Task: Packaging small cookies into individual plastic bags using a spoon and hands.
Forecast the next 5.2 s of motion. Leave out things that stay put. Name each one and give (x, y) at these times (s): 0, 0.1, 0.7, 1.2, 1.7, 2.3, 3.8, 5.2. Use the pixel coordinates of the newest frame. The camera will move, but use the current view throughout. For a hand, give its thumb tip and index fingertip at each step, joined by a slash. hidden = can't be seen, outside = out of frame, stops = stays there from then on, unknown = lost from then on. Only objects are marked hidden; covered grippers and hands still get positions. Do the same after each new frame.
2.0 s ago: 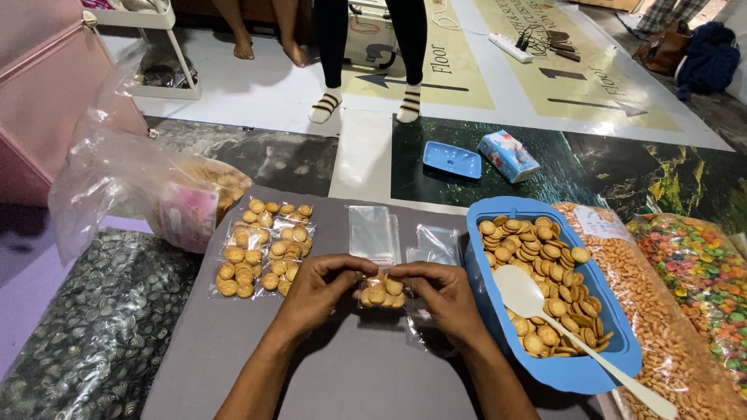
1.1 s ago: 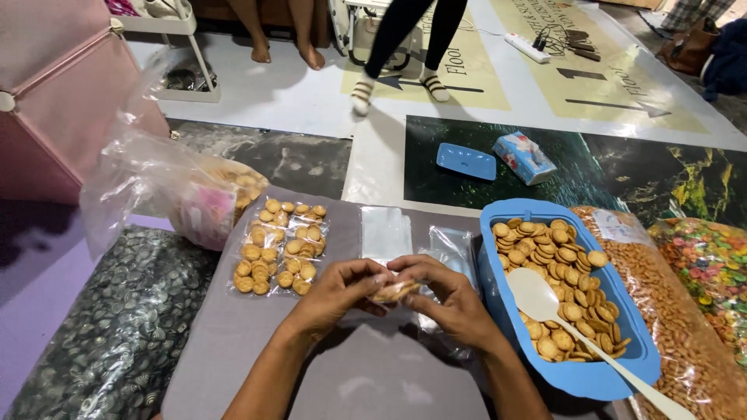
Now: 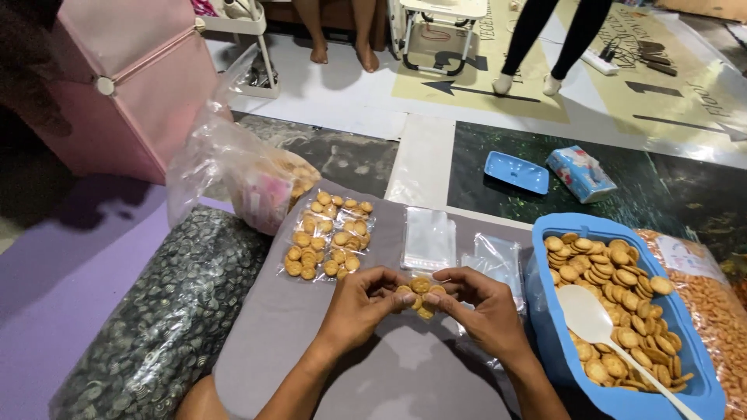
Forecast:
small clear bag of cookies: (420, 295) (403, 291) (297, 270) (297, 272) (294, 268) (294, 276) stops
small clear plastic bag: hidden hidden hidden hidden hidden (488, 304) (488, 304) (487, 328)
left hand: (410, 300)/(411, 293) (392, 297)/(392, 286) (280, 281)/(277, 276) (283, 278)/(268, 265) (294, 265)/(281, 259) (463, 291)/(467, 282) (451, 309)/(464, 298) (476, 327)/(478, 327)
right hand: (431, 304)/(433, 280) (438, 295)/(437, 273) (449, 279)/(446, 269) (450, 279)/(447, 269) (462, 318)/(464, 297) (489, 361)/(492, 353) (490, 348)/(494, 339) (505, 320)/(516, 288)

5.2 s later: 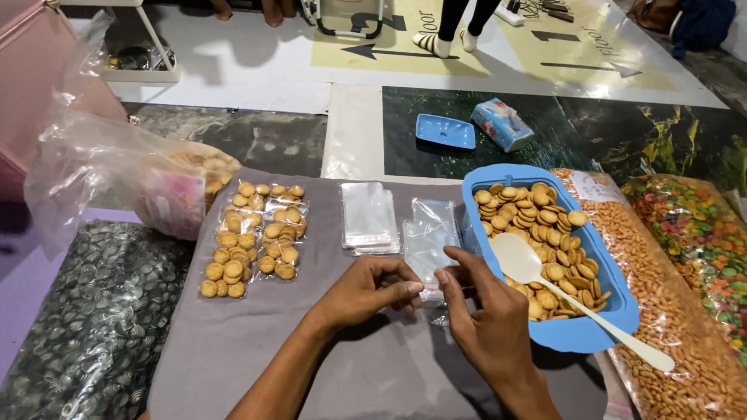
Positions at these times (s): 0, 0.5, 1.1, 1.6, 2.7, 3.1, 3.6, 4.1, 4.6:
small clear plastic bag: (427, 292) (410, 315) (426, 314) (430, 300) stops
white plastic spoon: (563, 295) (563, 295) (563, 295) (563, 295) (630, 226) (691, 217) (693, 227) (656, 259) (672, 280)
left hand: (417, 292)/(420, 292) (420, 300)/(419, 301) (413, 288)/(435, 302) (422, 291)/(416, 294) (422, 287)/(415, 294) (421, 287)/(416, 294) (423, 289)/(417, 296) (421, 288)/(416, 294) (428, 279)/(423, 282)
right hand: (442, 281)/(448, 248) (441, 313)/(458, 262) (444, 320)/(436, 314) (605, 319)/(640, 292) (606, 250)/(596, 241) (660, 251)/(654, 239) (651, 265)/(645, 249) (612, 295)/(604, 281) (658, 317)/(646, 301)

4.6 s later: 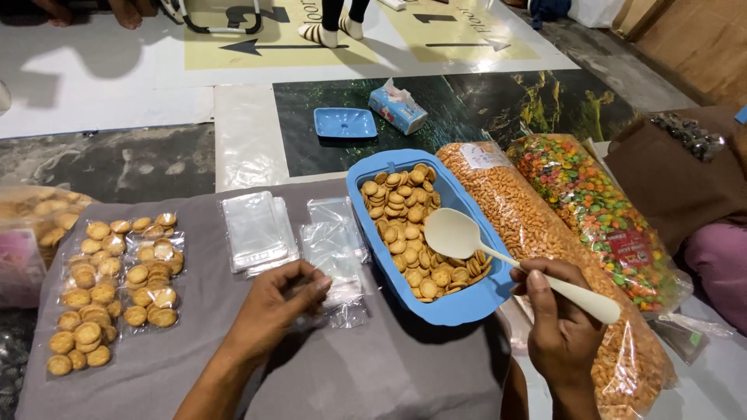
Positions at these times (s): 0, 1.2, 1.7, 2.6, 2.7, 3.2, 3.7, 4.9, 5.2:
white plastic spoon: (510, 261) (478, 253) (494, 256) (452, 269) (452, 267) (461, 260) (500, 248) (480, 244) (483, 240)
pair of small round cookies: hidden (401, 234) (412, 238) (367, 279) (370, 276) (342, 303) (347, 293) stops
left hand: (329, 286)/(325, 290) (337, 278)/(335, 284) (346, 282)/(344, 290) (351, 287)/(349, 292) (351, 289)/(352, 294) (358, 311)/(360, 289) (349, 296)/(354, 269) (352, 304)/(357, 272) (352, 303)/(357, 274)
right hand: (537, 279)/(527, 265) (505, 259)/(492, 250) (543, 263)/(526, 251) (495, 269)/(475, 261) (492, 269)/(474, 260) (491, 273)/(471, 259) (533, 259)/(517, 246) (515, 239)/(497, 239) (523, 240)/(504, 236)

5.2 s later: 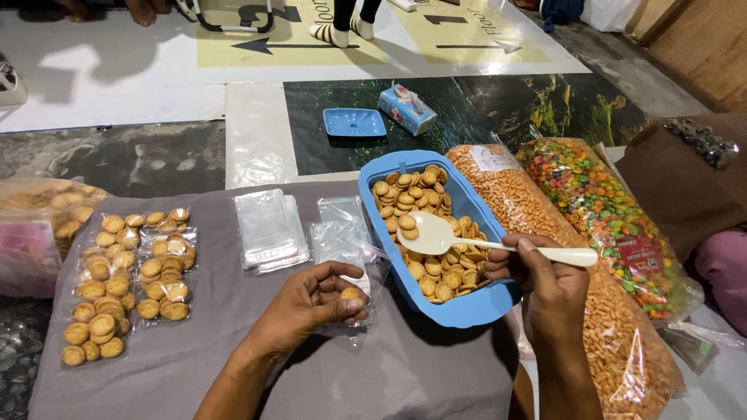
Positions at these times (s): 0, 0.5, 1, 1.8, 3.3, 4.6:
small clear plastic bag: (353, 301) (355, 307) (355, 307) (352, 314) (353, 320) (363, 301)
white plastic spoon: (486, 244) (478, 252) (468, 263) (467, 266) (462, 276) (461, 255)
pair of small round cookies: (351, 297) (351, 305) (346, 310) (331, 329) (336, 319) hidden
pair of small round cookies: (409, 228) (392, 247) (384, 268) (383, 272) (382, 299) (375, 299)
left hand: (354, 305)/(360, 276) (358, 321)/(367, 282) (359, 328)/(371, 289) (361, 314)/(373, 296) (360, 339)/(374, 293) (355, 297)/(369, 289)
right hand: (525, 245)/(506, 241) (527, 252)/(504, 245) (515, 258)/(491, 252) (517, 256)/(494, 255) (511, 260)/(487, 263) (469, 253)/(451, 257)

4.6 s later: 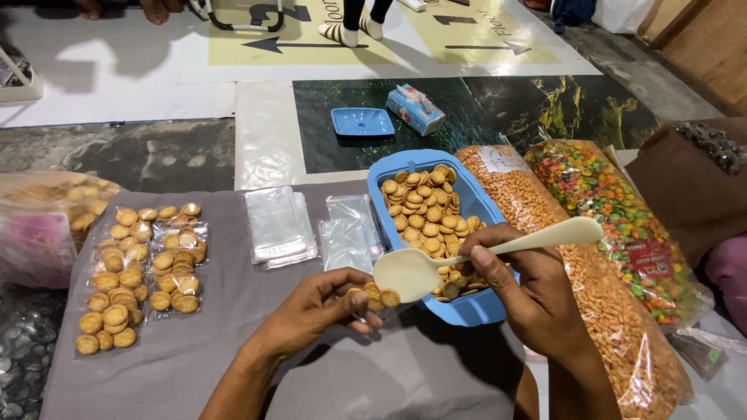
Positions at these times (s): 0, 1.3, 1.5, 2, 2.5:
small clear plastic bag: (371, 300) (347, 287) (348, 286) (350, 290) (352, 291)
white plastic spoon: (473, 257) (544, 236) (548, 242) (545, 250) (519, 257)
left hand: (364, 296)/(378, 288) (358, 284)/(354, 272) (355, 275)/(359, 263) (362, 286)/(366, 266) (366, 297)/(370, 274)
right hand: (481, 255)/(461, 258) (556, 230)/(537, 228) (557, 236)/(539, 237) (558, 243)/(539, 245) (529, 251)/(510, 253)

